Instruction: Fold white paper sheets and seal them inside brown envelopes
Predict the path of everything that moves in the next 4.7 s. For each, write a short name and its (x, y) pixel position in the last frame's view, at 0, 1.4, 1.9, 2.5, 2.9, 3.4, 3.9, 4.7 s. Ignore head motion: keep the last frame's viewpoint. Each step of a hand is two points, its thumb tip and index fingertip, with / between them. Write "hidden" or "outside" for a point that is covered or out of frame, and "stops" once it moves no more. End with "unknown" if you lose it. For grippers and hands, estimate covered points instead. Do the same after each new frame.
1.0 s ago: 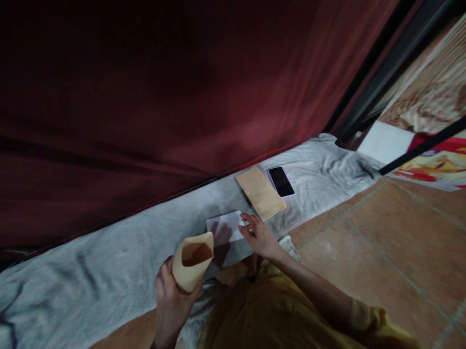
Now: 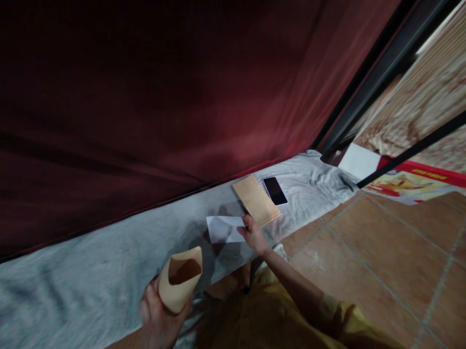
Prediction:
brown envelope: (178, 282) (193, 267) (203, 264) (208, 261) (212, 260) (220, 258) (220, 243) (200, 238)
folded white paper sheet: (226, 230) (245, 240) (260, 238) (276, 230) (272, 240) (264, 245) (257, 224) hidden
left hand: (189, 291)/(158, 279) (203, 275)/(178, 257) (206, 276)/(190, 256) (217, 272)/(197, 246) (221, 270)/(203, 245) (225, 270)/(210, 245) (225, 269)/(209, 239) unknown
right hand: (240, 229)/(238, 227) (258, 239)/(245, 239) (259, 233)/(250, 231) (259, 232)/(256, 230) (253, 245)/(249, 248) (248, 248)/(245, 248) (246, 233)/(242, 235) (230, 241)/(229, 245)

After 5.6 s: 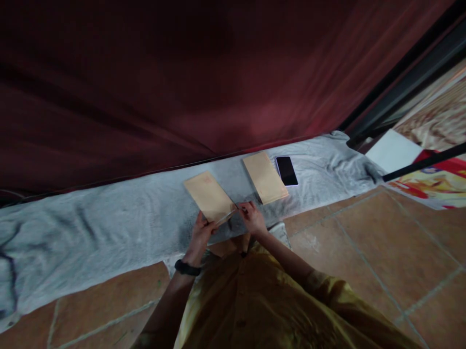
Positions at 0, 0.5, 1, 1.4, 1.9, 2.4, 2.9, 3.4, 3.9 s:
right hand: (240, 212)/(237, 208) (227, 217)/(221, 211) (227, 219)/(220, 214) (226, 218)/(222, 215) (227, 217)/(224, 215) (226, 214)/(222, 213) (221, 236)/(218, 220) (227, 230)/(223, 217) (222, 228)/(220, 215)

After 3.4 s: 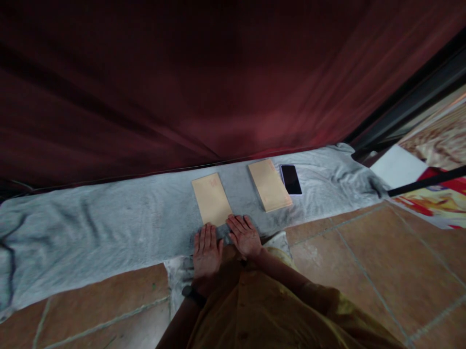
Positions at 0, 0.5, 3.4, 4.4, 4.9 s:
brown envelope: (212, 200) (212, 201) (226, 200) (224, 199) (222, 199)
left hand: (221, 241)/(215, 225) (221, 239)/(224, 223) (222, 226)/(216, 216) (233, 239)/(231, 224) (234, 241)/(233, 227)

